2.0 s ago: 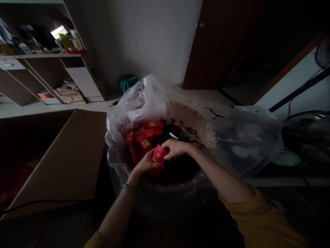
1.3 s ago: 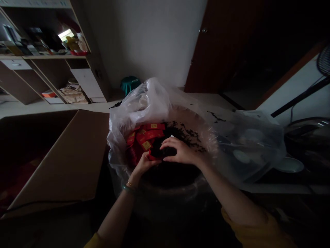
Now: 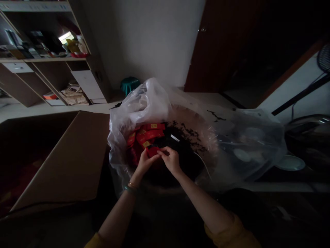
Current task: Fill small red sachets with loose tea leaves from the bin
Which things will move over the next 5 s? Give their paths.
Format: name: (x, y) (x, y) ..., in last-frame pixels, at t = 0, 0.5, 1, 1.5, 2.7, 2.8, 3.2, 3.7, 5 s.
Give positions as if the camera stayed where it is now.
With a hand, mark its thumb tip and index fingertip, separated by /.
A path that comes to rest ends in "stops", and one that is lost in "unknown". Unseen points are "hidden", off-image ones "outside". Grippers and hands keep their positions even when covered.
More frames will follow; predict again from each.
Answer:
red tea sachet: (154, 152) (157, 159) (158, 162) (158, 159) (157, 162) stops
black handheld heat sealer with white cord: (177, 141) (177, 141) (177, 141) (177, 141) hidden hidden (169, 147) (161, 154) (164, 152)
left hand: (160, 155)/(156, 149) (161, 163)/(161, 152) (160, 157)/(159, 156) (157, 153)/(158, 154) (163, 158)/(163, 157) (163, 159)/(163, 157) (163, 158)/(163, 157) (163, 160)/(161, 159) (165, 164)/(163, 162)
right hand: (158, 151)/(159, 152) (159, 160)/(160, 162) (161, 154)/(163, 156) (161, 153)/(162, 152) unknown

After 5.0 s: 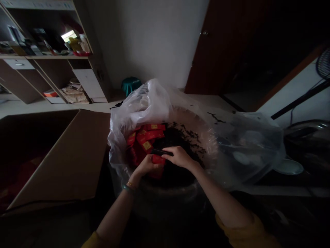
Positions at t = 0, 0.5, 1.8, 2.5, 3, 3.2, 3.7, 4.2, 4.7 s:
red tea sachet: (157, 165) (157, 164) (146, 156) (151, 151) (129, 137) hidden hidden hidden hidden
black handheld heat sealer with white cord: (164, 153) (163, 154) (181, 144) (179, 146) stops
left hand: (164, 165)/(162, 163) (158, 153)/(158, 151) (148, 145)/(147, 145) (152, 152)/(152, 151) (136, 136)/(123, 130) (144, 146)/(134, 135) (157, 161)/(155, 151) (160, 164)/(159, 155) (164, 170)/(154, 154)
right hand: (162, 156)/(160, 150) (161, 157)/(159, 152) (178, 148)/(179, 142) (157, 138)/(154, 142) (182, 142)/(181, 155) (197, 147)/(192, 149) (196, 177)/(193, 175) (190, 174)/(186, 171) (194, 187)/(196, 174)

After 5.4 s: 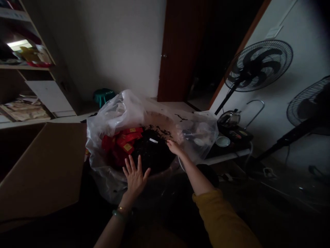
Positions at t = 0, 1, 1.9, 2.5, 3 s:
black handheld heat sealer with white cord: (157, 143) (159, 147) (155, 153) stops
left hand: (148, 167)/(139, 156) (162, 155)/(163, 151) (160, 159)/(159, 154) (157, 152)/(158, 157) (157, 154)/(157, 152)
right hand: (168, 143)/(165, 142) (162, 151)/(158, 148) (164, 158)/(158, 149) (162, 160)/(160, 154) (168, 156)/(165, 152)

